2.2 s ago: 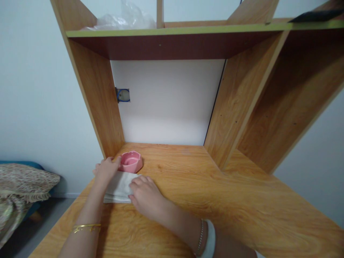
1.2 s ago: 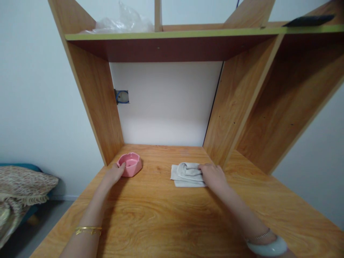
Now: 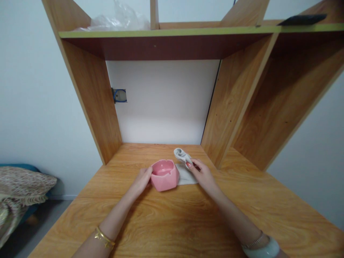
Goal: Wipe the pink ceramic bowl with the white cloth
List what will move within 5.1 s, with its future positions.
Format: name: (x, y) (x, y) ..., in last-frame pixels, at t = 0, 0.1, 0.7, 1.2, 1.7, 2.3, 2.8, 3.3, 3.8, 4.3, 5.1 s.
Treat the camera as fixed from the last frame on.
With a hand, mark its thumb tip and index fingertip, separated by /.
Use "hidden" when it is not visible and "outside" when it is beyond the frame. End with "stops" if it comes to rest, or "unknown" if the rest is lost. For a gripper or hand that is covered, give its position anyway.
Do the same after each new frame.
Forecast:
pink ceramic bowl: (164, 175) (165, 178) (166, 181) (170, 181) (173, 172) (173, 175) (173, 180) (174, 183) (172, 179) (172, 170) (169, 181)
white cloth: (185, 167) (183, 168) (175, 176) (178, 180) (180, 179) (182, 178) (180, 174) (181, 176) (182, 178) (181, 181) (179, 186)
left hand: (154, 168)/(152, 180) (155, 169)/(154, 180) (157, 171)/(161, 172) (166, 174)/(164, 162) (176, 183)/(164, 162) (171, 181)/(165, 164) (169, 181)/(167, 164) (169, 184)/(172, 168) (170, 178)/(163, 160) (174, 182)/(161, 161) (166, 180)/(165, 168)
right hand: (187, 164)/(184, 163) (184, 165)/(180, 164) (174, 174)/(179, 173) (177, 179)/(178, 165) unknown

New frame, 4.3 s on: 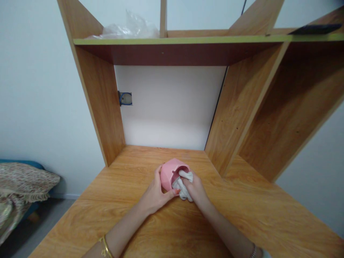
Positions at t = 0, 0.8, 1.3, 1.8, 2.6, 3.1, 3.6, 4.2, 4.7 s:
pink ceramic bowl: (175, 176) (172, 188) (172, 190) (172, 186) (173, 189) (172, 191) (176, 178) (174, 186) (173, 191)
white cloth: (184, 188) (182, 193) (182, 189) (182, 193) (184, 196) (182, 194) (185, 193) stops
left hand: (177, 189)/(164, 166) (169, 186)/(168, 173) (170, 188)/(171, 174) (169, 181)/(163, 166) (173, 191)/(168, 172) (171, 186)/(164, 166) (179, 191)/(166, 166) (174, 193)/(167, 168) (173, 190)/(166, 167)

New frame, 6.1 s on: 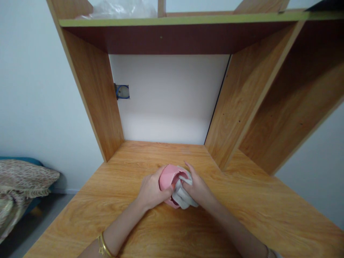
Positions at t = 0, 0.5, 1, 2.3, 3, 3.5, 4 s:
pink ceramic bowl: (174, 185) (178, 172) (174, 184) (175, 174) (172, 190) (176, 176) (175, 173)
left hand: (173, 185)/(168, 166) (180, 186)/(165, 160) (175, 183)/(168, 166) (177, 182)/(166, 161) (174, 184)/(172, 170) (177, 183)/(164, 161) (176, 183)/(166, 163)
right hand: (183, 181)/(183, 162) (186, 175)/(186, 163) (182, 178)/(187, 161) (183, 177)/(187, 163) (184, 183)/(181, 163) (188, 176)/(191, 161) (183, 175)/(188, 161)

